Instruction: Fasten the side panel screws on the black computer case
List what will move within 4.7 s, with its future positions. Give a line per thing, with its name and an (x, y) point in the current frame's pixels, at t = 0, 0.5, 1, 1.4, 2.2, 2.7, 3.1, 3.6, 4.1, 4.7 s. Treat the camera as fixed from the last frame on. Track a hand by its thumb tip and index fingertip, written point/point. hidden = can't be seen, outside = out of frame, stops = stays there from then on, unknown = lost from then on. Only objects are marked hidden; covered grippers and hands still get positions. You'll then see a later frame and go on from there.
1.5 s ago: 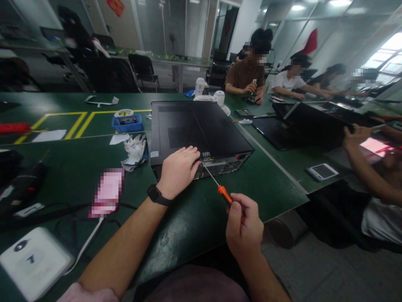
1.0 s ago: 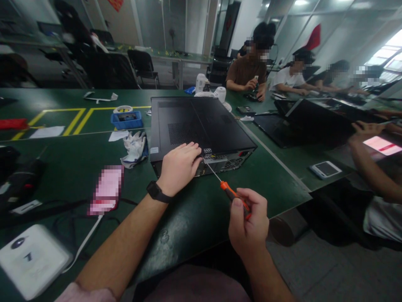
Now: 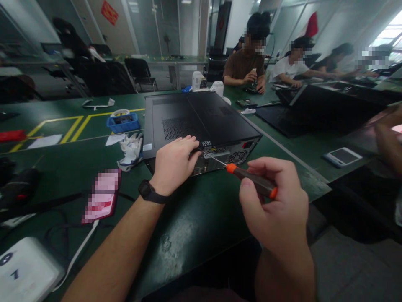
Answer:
orange and black screwdriver: (236, 171) (234, 180) (232, 183) (233, 183) (233, 182) (232, 183) stops
right hand: (246, 180)/(250, 165) (243, 188)/(248, 181) (236, 197)/(242, 188) (238, 195)/(242, 188) (241, 193)/(245, 186) (240, 195)/(242, 187) (239, 196)/(242, 187) (237, 199)/(241, 188) stops

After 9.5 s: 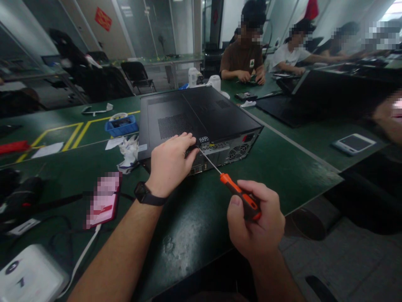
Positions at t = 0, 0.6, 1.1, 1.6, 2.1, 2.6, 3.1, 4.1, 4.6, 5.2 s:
orange and black screwdriver: (227, 181) (229, 181) (242, 182) (247, 175) (231, 178) (223, 180) (221, 188) (216, 189) stops
left hand: (195, 149)/(197, 142) (195, 149)/(196, 142) (196, 150)/(197, 142) (195, 152)/(196, 140) (231, 177)/(230, 175) (230, 183)/(231, 187) (224, 191)/(228, 196) (219, 192)/(225, 199) stops
right hand: (235, 196)/(241, 183) (240, 194)/(242, 184) (250, 196)/(256, 187) (250, 198)/(260, 185) (234, 204)/(238, 189) (252, 193)/(257, 168) (204, 100)/(212, 97) (203, 103)/(211, 106) stops

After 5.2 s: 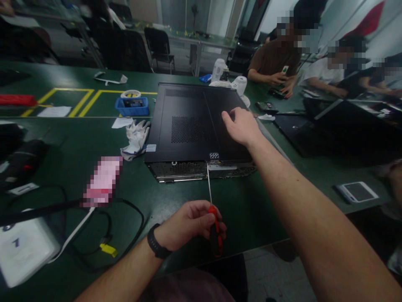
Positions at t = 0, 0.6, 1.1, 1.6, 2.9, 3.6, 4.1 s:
left hand: (215, 217)/(217, 219) (217, 214)/(216, 215) (216, 210)/(225, 215) (218, 220)/(225, 219) (217, 228)/(223, 226) (216, 224)/(221, 225) (217, 226)/(217, 221)

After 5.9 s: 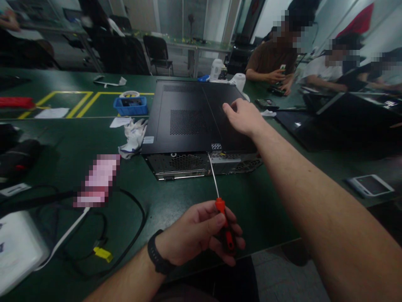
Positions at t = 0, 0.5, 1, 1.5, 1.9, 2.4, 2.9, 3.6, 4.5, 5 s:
left hand: (225, 218)/(232, 219) (224, 217)/(230, 220) (224, 224)/(225, 219) (227, 228)/(228, 219) (226, 225)/(236, 219) (225, 226)/(230, 219) (227, 231)/(228, 223) (228, 233)/(227, 222) (227, 226)/(236, 220) (227, 231)/(228, 220)

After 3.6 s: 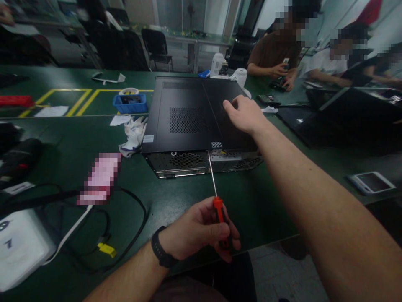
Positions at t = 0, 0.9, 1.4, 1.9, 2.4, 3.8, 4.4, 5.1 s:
left hand: (227, 231)/(226, 219) (226, 224)/(235, 218) (226, 229)/(228, 218) (227, 233)/(227, 220) (228, 230)/(232, 219) (229, 233)/(228, 219) (229, 239)/(228, 222) (230, 237)/(233, 222)

